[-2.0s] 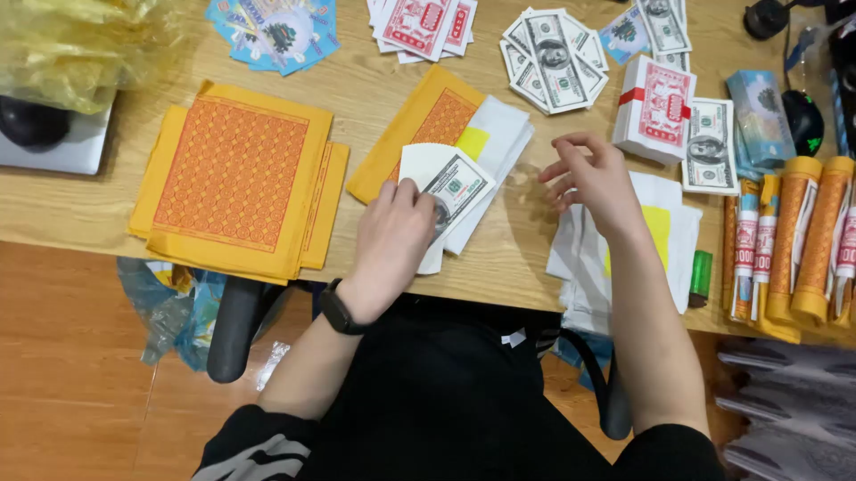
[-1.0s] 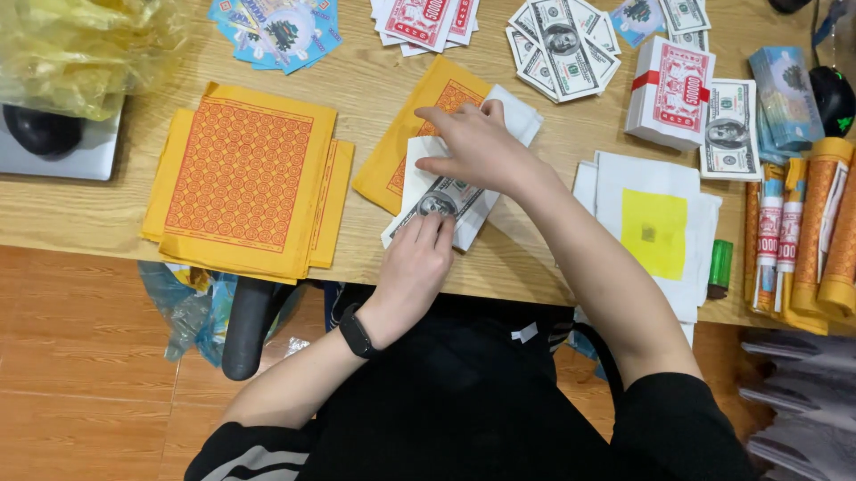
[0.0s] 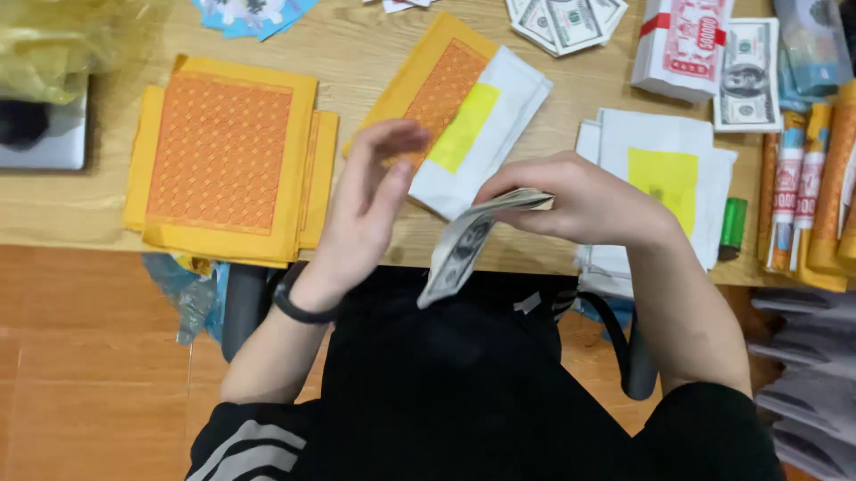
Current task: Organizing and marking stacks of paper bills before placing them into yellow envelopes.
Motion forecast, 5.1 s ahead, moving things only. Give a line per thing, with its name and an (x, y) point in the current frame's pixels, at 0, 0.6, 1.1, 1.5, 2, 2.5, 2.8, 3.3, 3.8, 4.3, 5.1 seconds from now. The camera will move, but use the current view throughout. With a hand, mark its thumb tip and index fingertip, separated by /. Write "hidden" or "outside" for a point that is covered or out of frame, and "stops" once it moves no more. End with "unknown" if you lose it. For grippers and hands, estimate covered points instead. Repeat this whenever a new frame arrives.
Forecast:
thick stack of hundred-dollar bills: (471, 238) (497, 200) (453, 197) (460, 209) (458, 207) (474, 185) (458, 175) hidden hidden hidden hidden
green lighter: (733, 228) (733, 228) (733, 228) (756, 209) (780, 117) (628, 151) (511, 193) (431, 190) (465, 192) (403, 207) (390, 212)
left hand: (403, 164)/(412, 124) (510, 160)/(563, 142) (428, 155)/(484, 126) (443, 166)/(501, 144) (444, 165)/(482, 138) (450, 136)/(504, 108) (429, 127)/(485, 94) unknown
right hand: (498, 222)/(472, 205) (506, 186)/(535, 69) (717, 224)/(730, 220) (748, 224)/(777, 190) (746, 123)/(750, 97) (605, 164)/(625, 88) (534, 177)/(504, 182) (446, 179)/(439, 177) (485, 185)/(478, 171) (436, 205)/(417, 187) (413, 197)/(406, 192)

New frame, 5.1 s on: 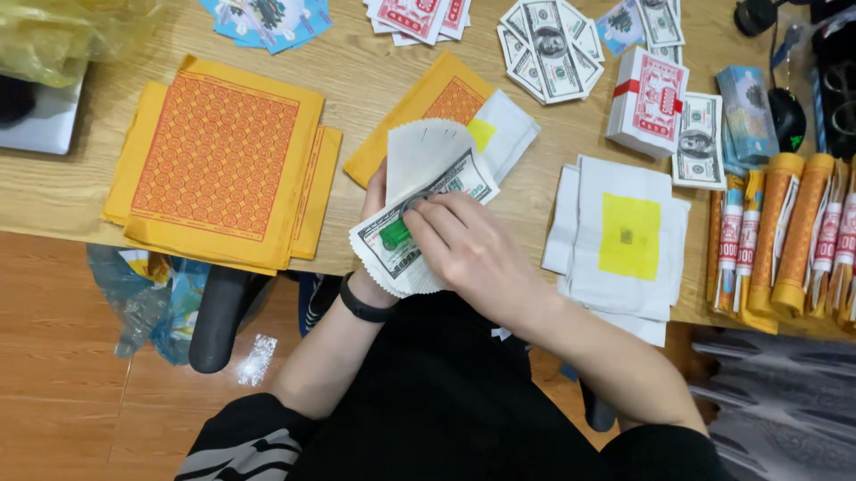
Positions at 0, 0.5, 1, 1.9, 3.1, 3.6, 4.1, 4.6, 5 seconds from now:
thick stack of hundred-dollar bills: hidden hidden hidden hidden hidden (477, 188) (483, 192) (428, 213) (435, 214)
green lighter: (396, 234) (414, 180) (391, 233) (402, 236) (403, 231) (469, 196) (478, 213) (507, 226) (497, 231)
right hand: (419, 222)/(412, 216) (424, 206)/(424, 179) (420, 231)/(407, 219) (431, 234)/(417, 221) (410, 246)/(415, 224) (459, 212)/(473, 191) (474, 218)/(478, 199) (503, 218)/(512, 196) (517, 211)/(524, 194)

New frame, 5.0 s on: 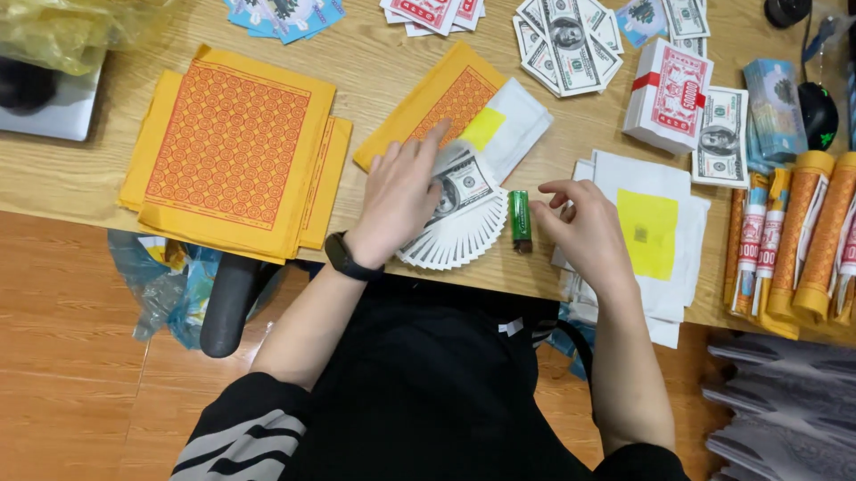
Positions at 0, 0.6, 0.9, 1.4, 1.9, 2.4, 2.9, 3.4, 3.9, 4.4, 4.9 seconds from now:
thin bunch of hundred-dollar bills: hidden hidden hidden hidden hidden hidden (459, 175) (473, 207) (504, 225) (510, 238) (509, 244)
left hand: (432, 190)/(443, 120) (445, 210)/(457, 202) (444, 207)/(456, 200) (439, 210)/(455, 201) (438, 209)/(454, 200) (441, 207)/(454, 200) (441, 201)/(452, 165) (480, 173)/(481, 174) (508, 260)/(534, 231) (525, 268)/(548, 248) (499, 250)/(519, 210)
right hand: (535, 207)/(543, 191) (485, 189)/(480, 154) (458, 184)/(455, 136) (450, 183)/(443, 133) (458, 158)/(447, 132) (453, 154)/(449, 144) (472, 182)/(461, 111) (506, 202)/(506, 104) (530, 204)/(547, 111) (573, 191)/(555, 144) (559, 190)/(551, 180)

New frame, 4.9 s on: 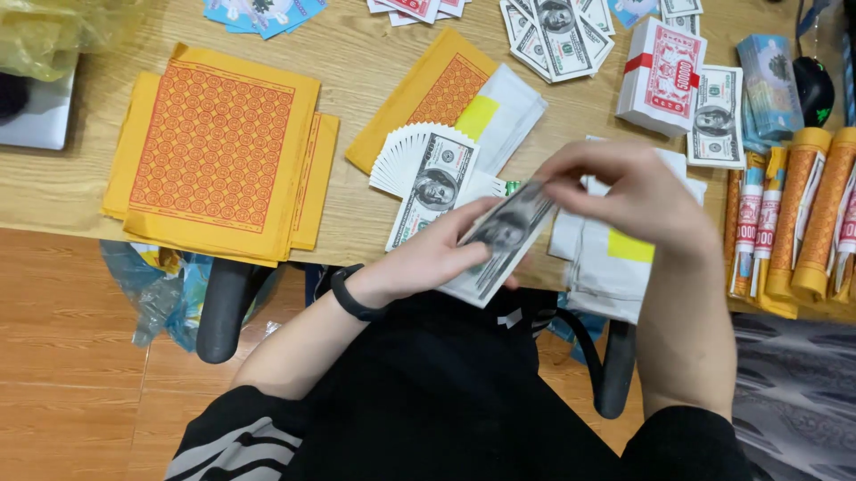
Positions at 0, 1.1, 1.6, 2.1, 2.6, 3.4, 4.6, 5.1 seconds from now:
thin bunch of hundred-dollar bills: (503, 240) (541, 21) stops
thin bunch of hundred-dollar bills: hidden hidden hidden hidden (442, 168) (458, 215) (488, 207) (526, 121)
left hand: (494, 246)/(513, 203) (441, 216)/(444, 218) (442, 215)/(445, 217) (444, 210)/(446, 212) (442, 213)/(447, 211) (449, 167)/(452, 167) (480, 228)/(501, 222) (457, 218)/(475, 203)
right hand: (553, 182)/(544, 172) (549, 51)/(539, 40) (453, 127)/(411, 124) (436, 133)/(400, 133) (414, 145)/(410, 144) (481, 164)/(448, 122) (523, 155)/(514, 150) unknown

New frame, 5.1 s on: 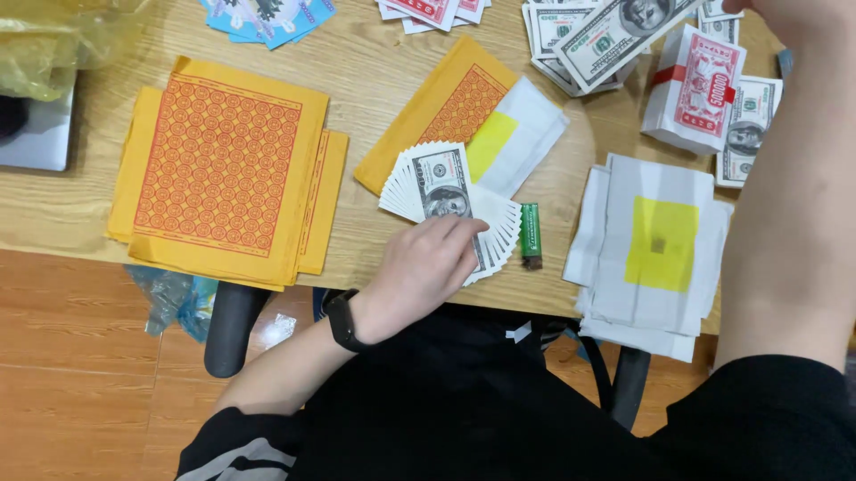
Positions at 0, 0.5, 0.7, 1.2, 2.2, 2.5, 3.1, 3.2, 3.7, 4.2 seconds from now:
thin bunch of hundred-dollar bills: (542, 130) (590, 31) stops
thin bunch of hundred-dollar bills: hidden hidden hidden hidden hidden hidden (467, 228) (487, 252) (485, 238) (497, 290)
left hand: (465, 243)/(484, 228) (460, 246)/(464, 232) (456, 241)/(456, 237) (451, 245)/(457, 232) (458, 253)/(466, 233) (460, 254)/(466, 234) (461, 254)/(462, 227) (456, 243)/(424, 209) (490, 272)/(511, 206) (488, 276)/(524, 253)

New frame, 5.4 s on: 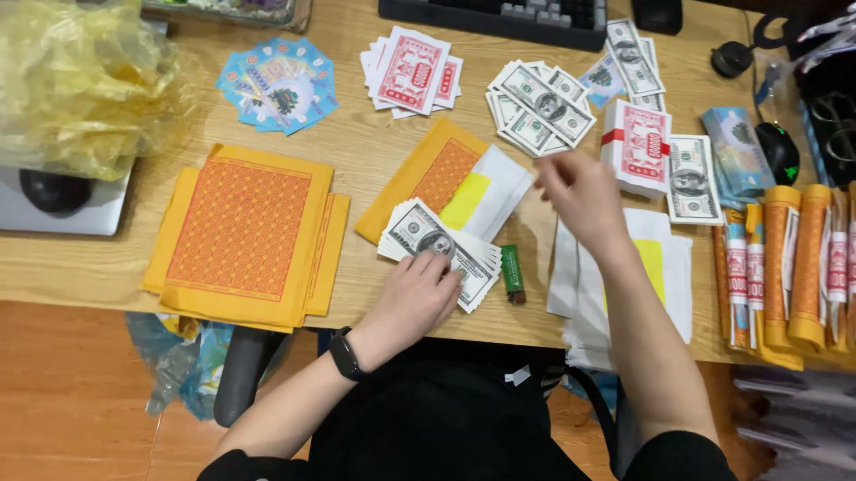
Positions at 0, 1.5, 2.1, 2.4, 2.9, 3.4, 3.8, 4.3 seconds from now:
thick stack of hundred-dollar bills: (439, 251) (504, 284) (503, 289) (501, 287) (492, 283) (486, 272) (526, 257) (512, 284)
left hand: (459, 285)/(456, 279) (476, 248)/(478, 230) (474, 241)/(482, 236) (474, 243)/(469, 213) (476, 246)/(453, 196) (477, 248)/(485, 236) (491, 289)/(494, 263) (481, 311)/(518, 259)
right hand: (542, 163)/(538, 162) (508, 252)/(510, 226) (508, 259)/(509, 230) (507, 257)/(509, 229) (496, 254)/(495, 227) (497, 249)/(502, 228) (526, 258)/(545, 227) (539, 276)/(530, 242)

